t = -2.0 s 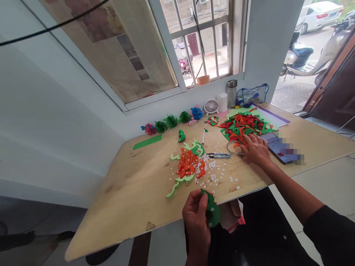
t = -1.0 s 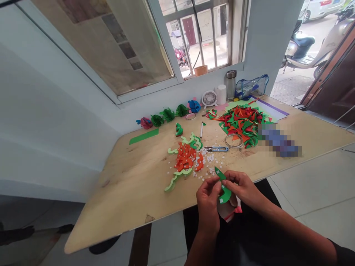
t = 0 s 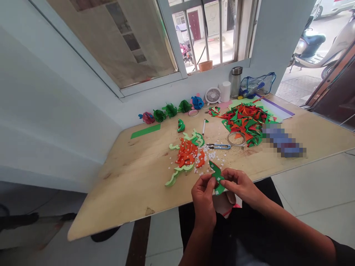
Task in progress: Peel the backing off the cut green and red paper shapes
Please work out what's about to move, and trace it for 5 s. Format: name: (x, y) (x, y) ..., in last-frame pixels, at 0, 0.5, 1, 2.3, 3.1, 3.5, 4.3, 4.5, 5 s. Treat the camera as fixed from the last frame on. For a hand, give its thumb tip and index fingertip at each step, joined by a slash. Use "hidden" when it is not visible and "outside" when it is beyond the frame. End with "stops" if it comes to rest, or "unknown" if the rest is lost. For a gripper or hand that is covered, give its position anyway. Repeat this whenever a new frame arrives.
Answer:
green and red wavy paper cutout: (217, 178) (219, 180) (220, 175) (212, 173) (214, 169) stops
left hand: (216, 178)/(215, 177) (217, 178)/(216, 179) (218, 175)/(217, 177) (210, 174)/(211, 174) stops
right hand: (217, 180)/(221, 184) (219, 182)/(221, 186) (220, 178)/(221, 182) (212, 177)/(214, 181) (216, 174)/(214, 177) (216, 173)/(215, 177) stops

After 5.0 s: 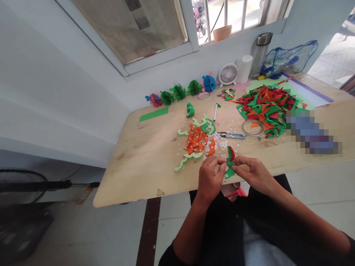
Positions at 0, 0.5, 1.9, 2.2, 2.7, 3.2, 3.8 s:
green and red wavy paper cutout: (230, 162) (228, 160) (228, 159) (228, 159) (229, 159) (228, 162) (226, 172)
left hand: (225, 164)/(228, 165) (225, 164)/(227, 165) (227, 165)/(230, 168) (227, 165)/(229, 169) (225, 169)/(228, 169) (215, 160)/(215, 161) (223, 159)/(224, 161)
right hand: (231, 166)/(230, 170) (230, 166)/(229, 170) (231, 159)/(233, 170) (231, 160)/(233, 171) (231, 157)/(236, 168) (230, 160)/(233, 172) (230, 164)/(226, 162)

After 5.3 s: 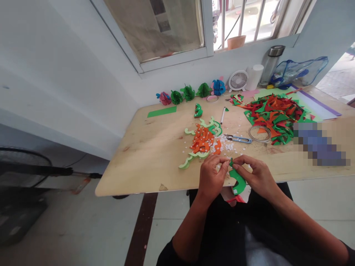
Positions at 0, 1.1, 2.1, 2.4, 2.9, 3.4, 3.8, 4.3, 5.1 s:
green and red wavy paper cutout: (237, 178) (232, 169) (231, 172) (233, 172) (231, 165) (228, 163) (228, 162) (228, 163) (230, 168)
left hand: (229, 162)/(232, 163) (227, 161)/(228, 162) (229, 174)/(230, 175) (231, 174)/(232, 175) (229, 167)/(230, 168) (227, 164)/(228, 164) (227, 163)/(228, 163) (227, 165)/(228, 165) (227, 171)/(228, 170)
right hand: (234, 165)/(233, 168) (240, 165)/(238, 163) (232, 177)/(233, 183) (233, 176)/(235, 183) (232, 169)/(234, 177) (229, 166)/(233, 174) (229, 164)/(232, 172) (230, 166)/(230, 173) (232, 173)/(231, 179)

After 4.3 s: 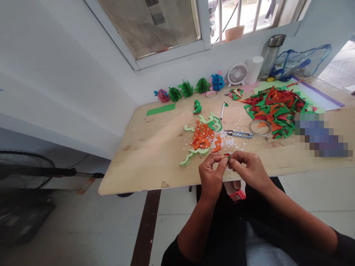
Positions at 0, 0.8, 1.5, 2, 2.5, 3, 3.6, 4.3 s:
green and red wavy paper cutout: (229, 158) (230, 163) (230, 162) (227, 161) (226, 161) (224, 161) (222, 162) (228, 166)
left hand: (227, 160)/(228, 160) (228, 166)/(229, 165) (228, 165)/(229, 165) (224, 161)/(225, 162) (224, 163)/(225, 163) (223, 162)/(223, 162) (220, 162)/(222, 162) (215, 156)/(214, 156)
right hand: (230, 161)/(231, 168) (232, 168)/(232, 174) (231, 166)/(230, 173) (229, 166)/(228, 170) (229, 166)/(228, 169) (227, 165)/(227, 168) (226, 165)/(226, 169) (240, 152)/(238, 151)

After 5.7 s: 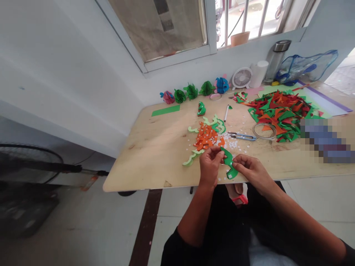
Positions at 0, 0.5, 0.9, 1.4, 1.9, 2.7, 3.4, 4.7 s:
green and red wavy paper cutout: (229, 163) (230, 162) (231, 159) (229, 156) (231, 154) (231, 153) (234, 149) (236, 148)
left hand: (225, 152)/(223, 151) (226, 153)/(226, 149) (221, 152)/(221, 147) (230, 155)/(228, 155) (229, 153)/(229, 152) (229, 154)/(230, 153) (232, 162)/(231, 160) (230, 162)/(234, 159)
right hand: (231, 163)/(234, 167) (231, 162)/(233, 166) (233, 160)/(235, 164) (231, 158)/(232, 160) (234, 156)/(232, 156) (234, 160)/(234, 163) (236, 158)/(237, 160) (233, 161)/(232, 163)

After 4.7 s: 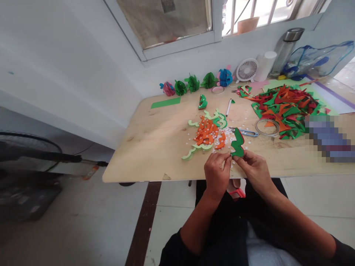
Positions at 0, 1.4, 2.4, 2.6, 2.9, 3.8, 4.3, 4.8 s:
green and red wavy paper cutout: (238, 144) (238, 146) (241, 144) (240, 143) (239, 145) (230, 144) (230, 147) (229, 149)
left hand: (230, 158)/(234, 156) (230, 158)/(233, 158) (233, 158)/(233, 157) (231, 158)/(231, 156) (231, 153)/(232, 151) (228, 148)/(228, 147) (228, 149)/(228, 149) (232, 156)/(231, 156)

